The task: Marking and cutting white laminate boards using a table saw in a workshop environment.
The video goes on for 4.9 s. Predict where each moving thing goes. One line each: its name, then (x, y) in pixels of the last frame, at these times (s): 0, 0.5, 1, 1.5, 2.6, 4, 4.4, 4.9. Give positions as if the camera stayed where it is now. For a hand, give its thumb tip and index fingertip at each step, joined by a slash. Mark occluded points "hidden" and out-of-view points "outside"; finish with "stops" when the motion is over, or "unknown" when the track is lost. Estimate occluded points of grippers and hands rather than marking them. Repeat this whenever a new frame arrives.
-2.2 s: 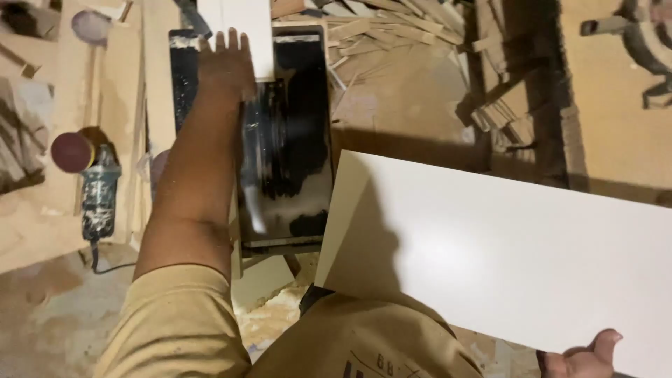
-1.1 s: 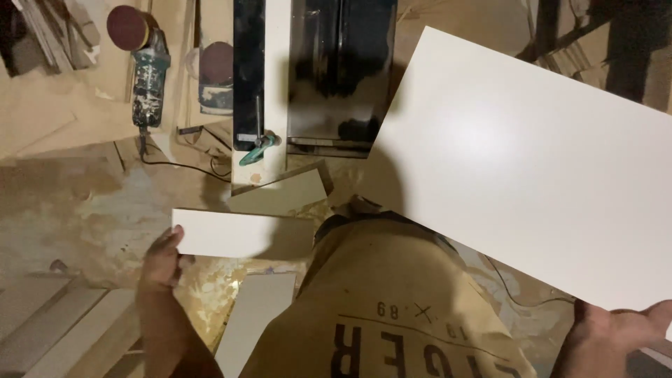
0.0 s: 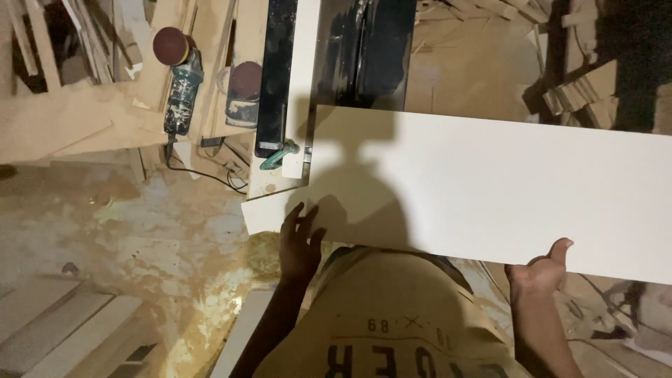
large white laminate board: (494, 191) (489, 179) (489, 177) (490, 165) (492, 108) (489, 39) (489, 29) (519, 33)
left hand: (322, 230)/(316, 210) (337, 233)/(318, 199) (326, 227)/(314, 195) (314, 212)/(315, 185) (316, 160)/(320, 134) (323, 98)/(326, 74) (322, 84)/(328, 60) (322, 60)/(333, 38)
right hand: (572, 238)/(545, 245) (566, 237)/(550, 229) (553, 222)/(523, 213) (552, 208)/(530, 201) (564, 151)/(536, 157) (581, 80)/(563, 114) (578, 68)/(559, 110) (591, 75)/(573, 102)

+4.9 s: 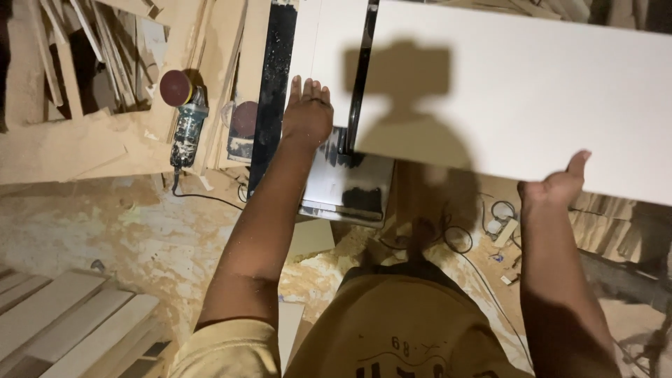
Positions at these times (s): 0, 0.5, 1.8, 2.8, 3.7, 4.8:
large white laminate board: (520, 94) (554, 266) (518, 285) (495, 306) (495, 267) (488, 242)
narrow white laminate strip: (338, 58) outside (234, 265) (280, 249) stops
left hand: (312, 114)/(326, 89) (336, 56)/(337, 26) (180, 266)/(186, 267) (322, 267)/(308, 241) (334, 304)/(305, 264) (298, 268)/(305, 233)
right hand: (593, 154)/(578, 171) (601, 325)/(575, 325) outside/(568, 367) (521, 343)/(504, 322) (610, 338)/(593, 335) (592, 304)/(574, 290)

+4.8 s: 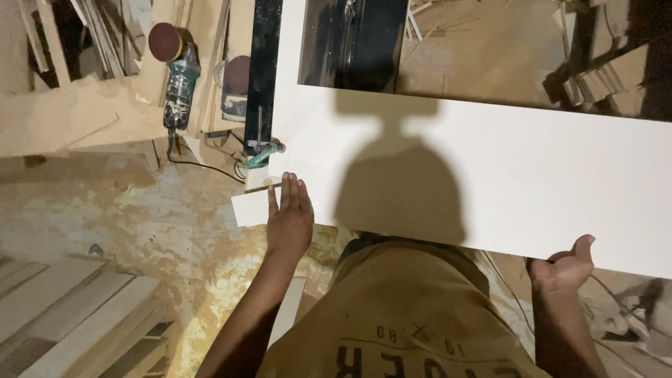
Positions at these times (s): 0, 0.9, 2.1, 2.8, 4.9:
large white laminate board: (483, 176) (482, 132) (484, 68) (482, 37) (585, 226)
left hand: (293, 219)/(299, 183) (299, 181)/(303, 143) (300, 124)/(309, 85) (297, 103)/(313, 58) outside
right hand: (586, 230)/(569, 222) (584, 186)/(569, 188) (598, 131)/(582, 155) (580, 89)/(568, 115) outside

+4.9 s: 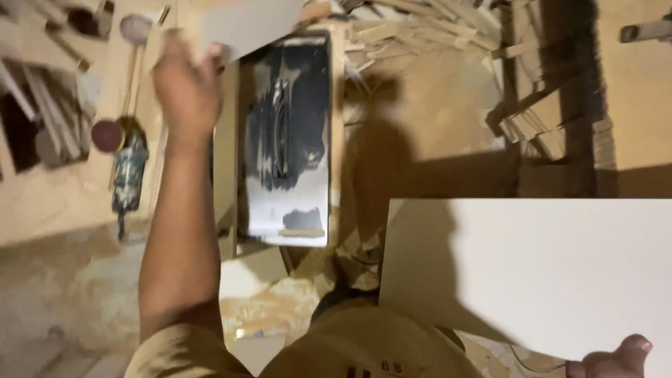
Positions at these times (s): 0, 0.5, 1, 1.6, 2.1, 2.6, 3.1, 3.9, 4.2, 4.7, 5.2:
large white laminate board: (530, 273) (473, 311) outside (392, 320) (412, 284) (410, 275) (416, 259) (416, 229) (419, 216) (406, 198) (407, 177)
narrow white laminate strip: (244, 26) (191, 323) (240, 274) (218, 284) stops
left hand: (213, 44)/(187, 32) (123, 348)/(141, 351) (191, 299)/(176, 304) (231, 343)/(232, 301) (249, 308)/(232, 283) (272, 341)/(240, 291) (264, 297)/(244, 270) (259, 290)/(245, 243) (260, 273)/(248, 233) (266, 261)/(249, 216) (258, 227)/(251, 195)

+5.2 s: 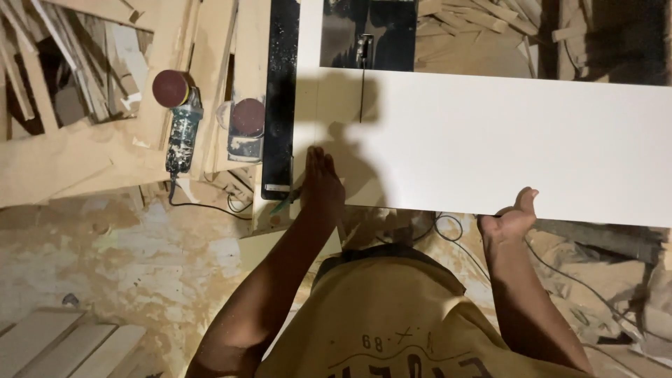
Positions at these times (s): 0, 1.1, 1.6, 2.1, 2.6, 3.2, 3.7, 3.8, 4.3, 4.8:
large white laminate board: (499, 145) (501, 103) (498, 87) (495, 68) (517, 56) (574, 236) (606, 241) (612, 237) (563, 233) (509, 238)
narrow white laminate strip: hidden hidden hidden hidden (346, 43) outside outside outside (269, 276) (278, 239)
left hand: (333, 191)/(328, 158) (327, 166)/(330, 118) (328, 143)/(330, 100) (328, 126)/(330, 84) (323, 101)/(334, 59) (340, 51)/outside outside (301, 15)/outside (219, 299)/(231, 298) (254, 255)/(237, 256)
right hand: (540, 191)/(528, 193) (555, 150)/(540, 153) (531, 136)/(519, 150) (537, 112)/(526, 136) (547, 100)/(537, 107) (641, 296)/(620, 298) (614, 310)/(666, 295) (640, 295)/(666, 280) (617, 292)/(604, 288) (513, 285)/(499, 267)

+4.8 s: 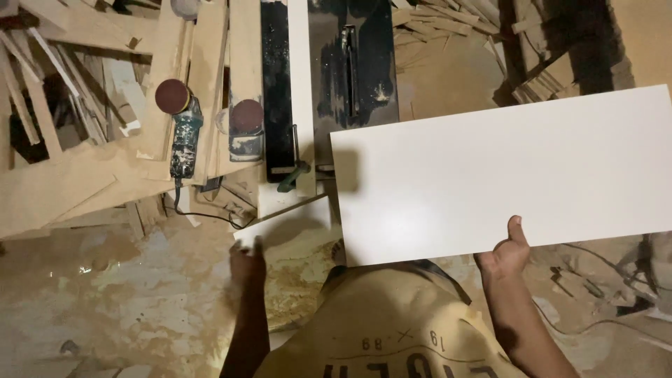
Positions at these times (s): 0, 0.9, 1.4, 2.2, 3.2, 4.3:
large white laminate board: (506, 176) (473, 179) (470, 172) (468, 155) (465, 112) (472, 70)
left hand: (262, 239)/(245, 245) (340, 226)/(317, 207) (356, 247)/(331, 208) (342, 219)/(329, 193) (343, 171)/(327, 151) (326, 135)/(325, 110)
right hand: (518, 218)/(502, 208) (511, 223)/(506, 213) (499, 225)/(495, 221) (495, 209)/(493, 206) (488, 172)/(485, 172) (478, 118)/(470, 117)

